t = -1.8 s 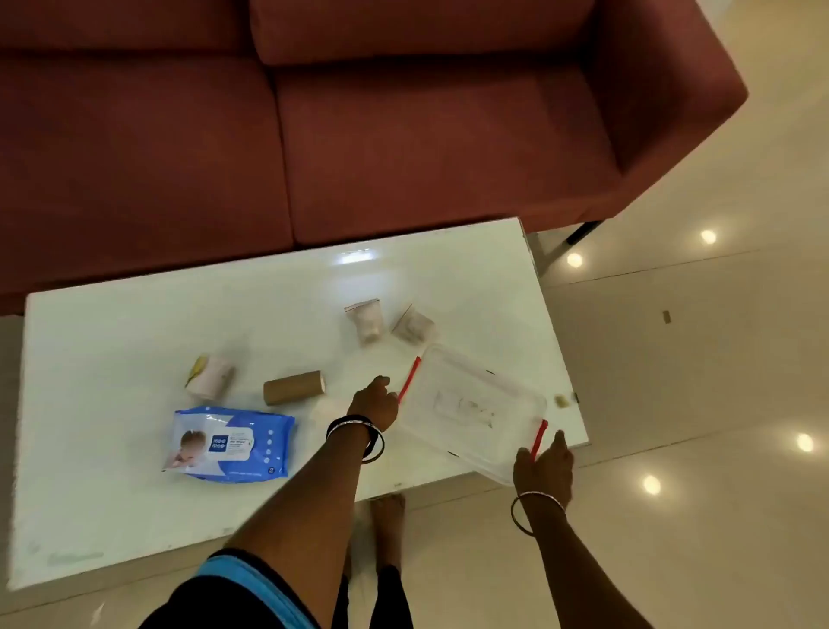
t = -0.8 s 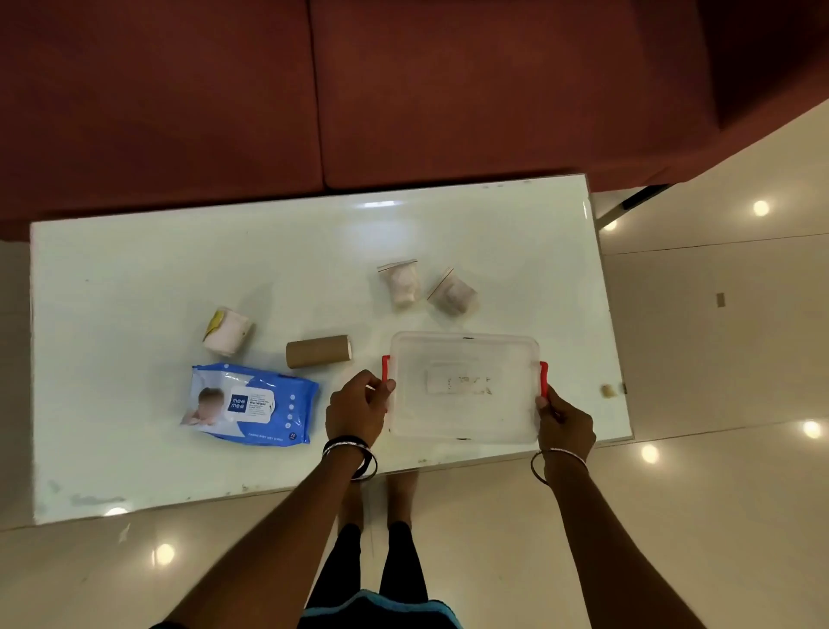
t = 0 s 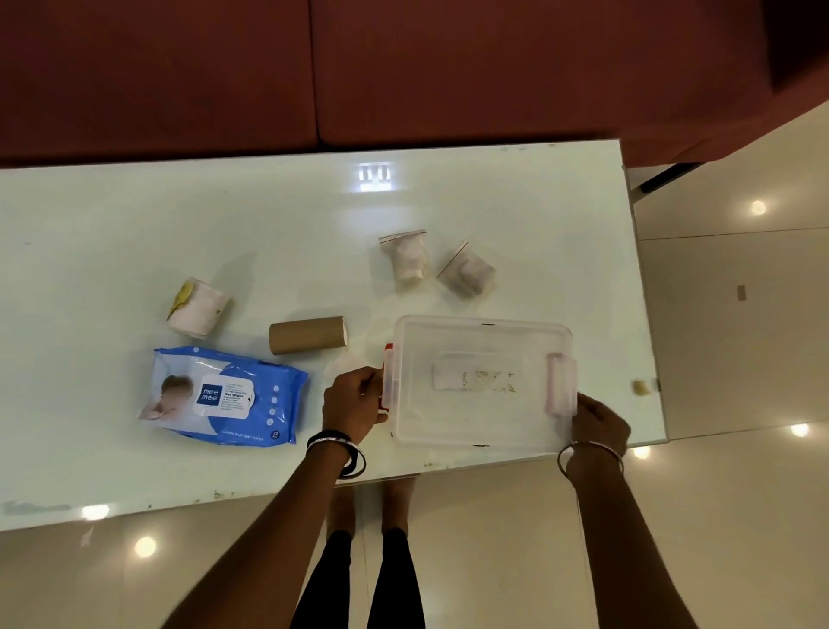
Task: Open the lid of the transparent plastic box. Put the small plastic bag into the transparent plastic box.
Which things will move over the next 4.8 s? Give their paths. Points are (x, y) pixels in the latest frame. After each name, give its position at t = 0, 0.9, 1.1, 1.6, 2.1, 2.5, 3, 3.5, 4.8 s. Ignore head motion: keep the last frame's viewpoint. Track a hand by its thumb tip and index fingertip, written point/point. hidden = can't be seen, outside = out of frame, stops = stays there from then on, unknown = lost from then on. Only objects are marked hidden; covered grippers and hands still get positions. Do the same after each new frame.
transparent plastic lid: (483, 381) (485, 379) (488, 377) (660, 431) (627, 287) (597, 286) (590, 285) (593, 294) (593, 294)
small zip bag of white cotton: (407, 257) (407, 257) (407, 257) (407, 257) (407, 257) (407, 257) (407, 257) (406, 255) (359, 351)
small zip bag of white cotton: (468, 271) (468, 271) (468, 271) (468, 271) (468, 271) (468, 271) (468, 271) (460, 268) (424, 360)
left hand: (379, 376)/(387, 381) (379, 381)/(387, 390) (381, 376)/(389, 382) (379, 378)/(387, 373) (378, 386)/(381, 373) (375, 387)/(378, 370) (354, 347)/(367, 348) (398, 247)/(379, 260) (368, 359)/(361, 341)
right hand: (572, 412)/(573, 400) (373, 402)/(389, 348) (378, 421)/(404, 349) (688, 516)/(744, 466) (632, 362)/(670, 359) (592, 381)/(603, 375) (604, 324)/(591, 313) (460, 284)/(478, 256) (408, 369)/(437, 363)

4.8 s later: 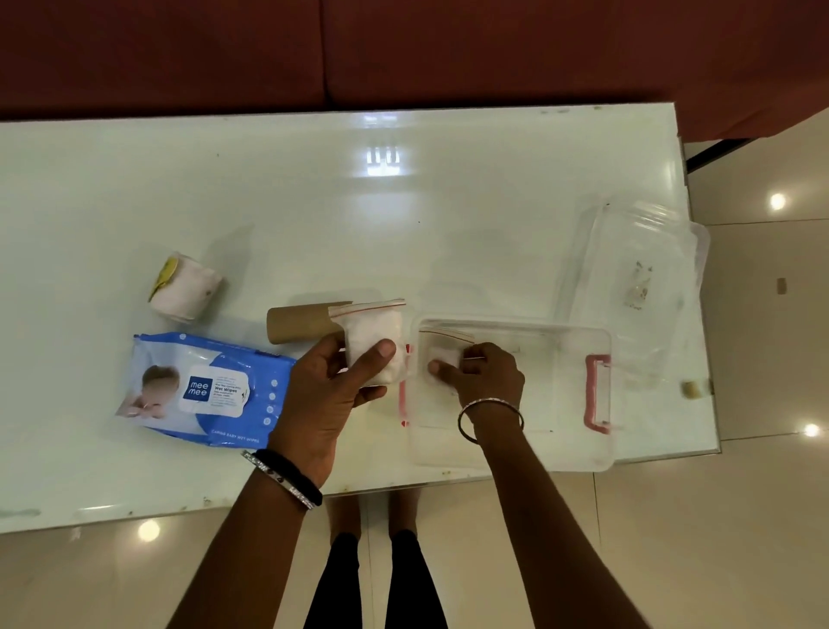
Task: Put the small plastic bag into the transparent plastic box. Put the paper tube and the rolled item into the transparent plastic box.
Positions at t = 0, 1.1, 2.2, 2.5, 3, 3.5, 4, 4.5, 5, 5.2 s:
small zip bag of white cotton: (372, 341) (491, 359) stops
brown cardboard tube: (308, 322) (308, 322) (309, 320) (308, 314) (428, 352) (493, 424) (461, 416) (459, 418) stops
white cotton roll with yellow label: (184, 287) (184, 287) (178, 280) (186, 285) (277, 349) (369, 395) (401, 407) (450, 438) (569, 389) (549, 363)
left hand: (383, 350)/(375, 328) (347, 403)/(345, 387) (190, 288)/(139, 265) (202, 291)/(172, 278) (285, 360)/(268, 334) (368, 412)/(361, 374) (405, 428)/(382, 383) (458, 465)/(444, 406) (423, 413)/(418, 369) (423, 413)/(421, 369)
right hand: (427, 363)/(459, 356) (475, 350)/(507, 352) (300, 340)/(304, 297) (302, 331)/(301, 297) (395, 371)/(439, 325) (494, 443)/(499, 407) (474, 426)/(499, 415) (460, 452)/(455, 409) (552, 389)/(593, 388) (532, 384)/(560, 375)

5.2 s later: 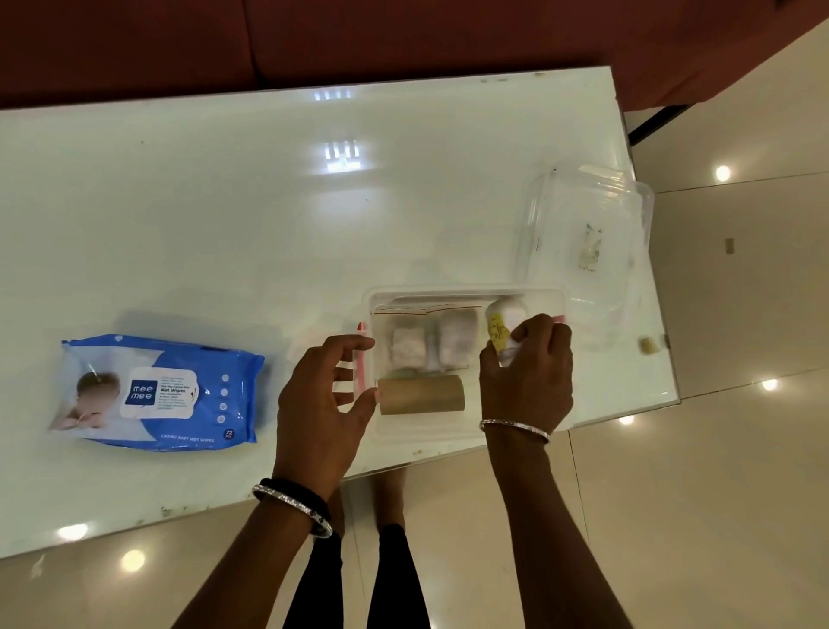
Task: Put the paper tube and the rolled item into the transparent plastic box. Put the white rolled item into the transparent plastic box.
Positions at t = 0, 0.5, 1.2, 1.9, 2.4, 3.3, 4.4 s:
white cotton roll with yellow label: (506, 328) (493, 338) (486, 342) stops
white gauze bandage roll: hidden hidden (322, 358) (278, 377) (227, 404) (199, 427) (209, 364)
left hand: (381, 389)/(373, 343) (357, 372)/(351, 345) (313, 347)/(317, 304) (276, 395)/(257, 362) (182, 409)/(184, 384) (148, 431)/(175, 398) (87, 380)/(116, 352)
right hand: (492, 351)/(517, 338) (487, 368)/(506, 350) (357, 365)/(358, 361) (276, 376)/(291, 359) (244, 403)/(241, 385) (286, 339)/(294, 313) (152, 395)/(162, 349)

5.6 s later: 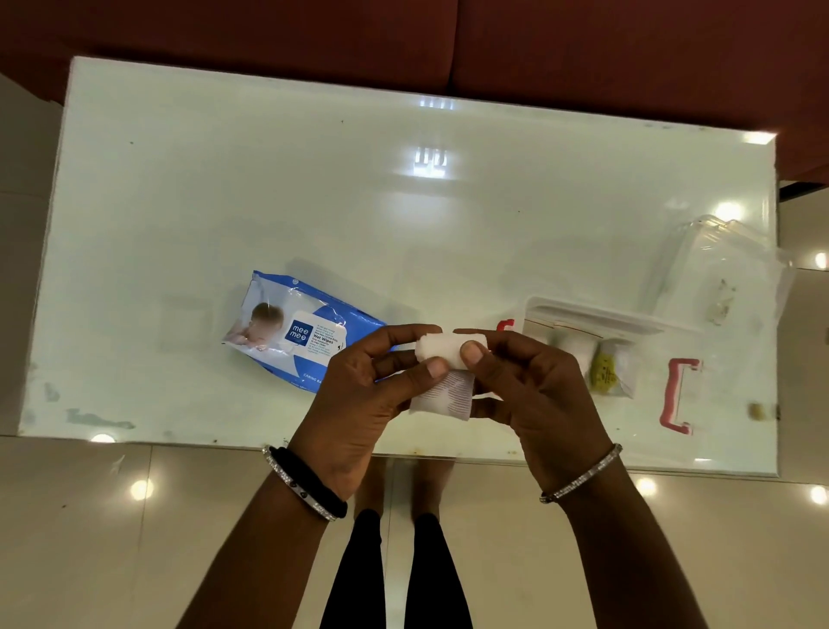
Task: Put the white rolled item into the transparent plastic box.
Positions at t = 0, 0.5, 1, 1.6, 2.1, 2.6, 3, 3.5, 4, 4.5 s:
white gauze bandage roll: (449, 350) (446, 377) (451, 382) (450, 378) (457, 375) (454, 376) (452, 378) (452, 395) (451, 395) (461, 404)
left hand: (442, 370)/(439, 327) (436, 380)/(442, 353) (435, 383)/(439, 355) (443, 382)/(446, 354) (443, 378)/(456, 377) (443, 389)/(447, 373) (440, 392)/(446, 366) (451, 388)/(461, 370) (446, 400)/(443, 375) (448, 392)/(451, 387)
right hand: (475, 353)/(457, 334) (462, 395)/(455, 348) (462, 393)/(462, 363) (467, 374)/(454, 360) (461, 388)/(469, 353) (461, 398)/(464, 360) (473, 388)/(465, 351) (457, 404)/(459, 371) (470, 408)/(470, 370) (468, 418)/(469, 385)

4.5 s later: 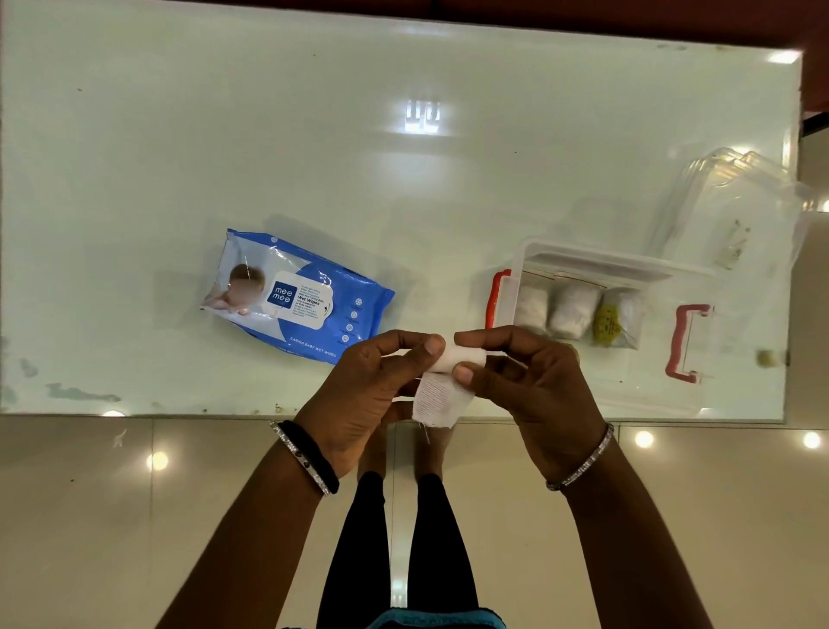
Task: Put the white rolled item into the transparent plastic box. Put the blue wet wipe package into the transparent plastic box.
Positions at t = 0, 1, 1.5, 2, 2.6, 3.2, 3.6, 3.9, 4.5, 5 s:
white gauze bandage roll: (455, 361) (474, 381) (588, 370) (599, 358) (584, 356) (571, 354) (571, 354) (571, 354) hidden hidden
blue wet wipe package: (297, 297) (297, 297) (297, 297) (297, 297) (297, 297) (304, 302) (311, 306) (325, 310) (574, 347) (585, 324)
left hand: (439, 346)/(444, 343) (465, 379)/(465, 357) (492, 364)/(500, 341) (512, 354)/(492, 340) (504, 348)/(484, 336) (244, 292)/(221, 279) (228, 269)/(226, 282) (234, 285)/(245, 295) (479, 326)/(472, 333) (532, 304)/(517, 301)
right hand: (462, 374)/(462, 339) (489, 376)/(478, 368) (574, 384)/(586, 355) (595, 360)/(615, 355) (603, 347)/(610, 353) (360, 328)/(392, 302) (364, 315)/(376, 328) (385, 310)/(389, 325) (692, 352)/(662, 352) (690, 320)/(674, 326)

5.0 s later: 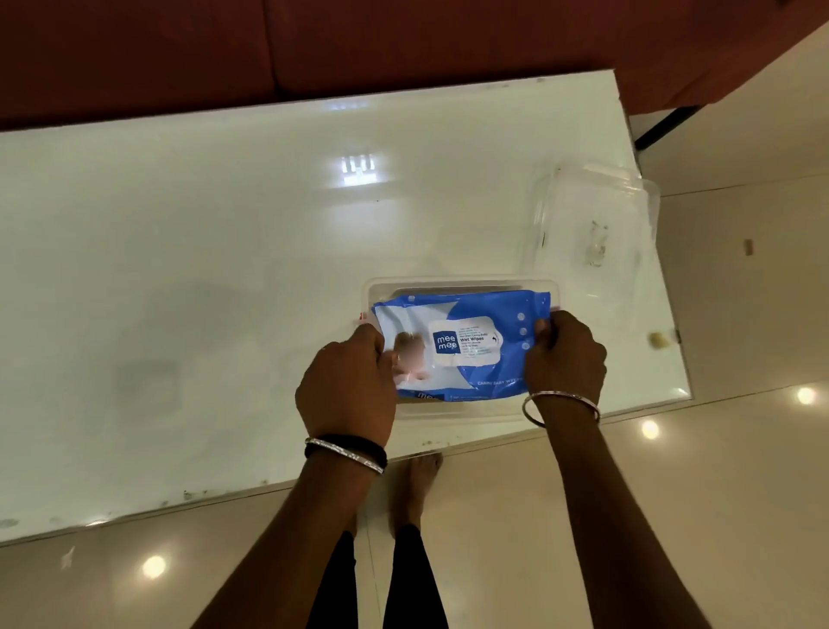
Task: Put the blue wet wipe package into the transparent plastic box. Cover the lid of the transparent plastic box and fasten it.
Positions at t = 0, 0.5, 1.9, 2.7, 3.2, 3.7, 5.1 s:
transparent plastic lid: (595, 241) (595, 241) (578, 259) (559, 262) (475, 349) (471, 351) (466, 354)
left hand: (389, 341)/(377, 340) (454, 370)/(436, 320) (559, 230)/(536, 228) (471, 150)/(503, 201) (395, 357)/(401, 337) (388, 366)/(358, 364) (371, 364)/(353, 339)
right hand: (550, 323)/(542, 331) (502, 340)/(541, 298) (646, 298)/(654, 298) (664, 275)/(666, 243) (586, 428)/(564, 348) (544, 379)/(592, 341) (561, 380)/(546, 366)

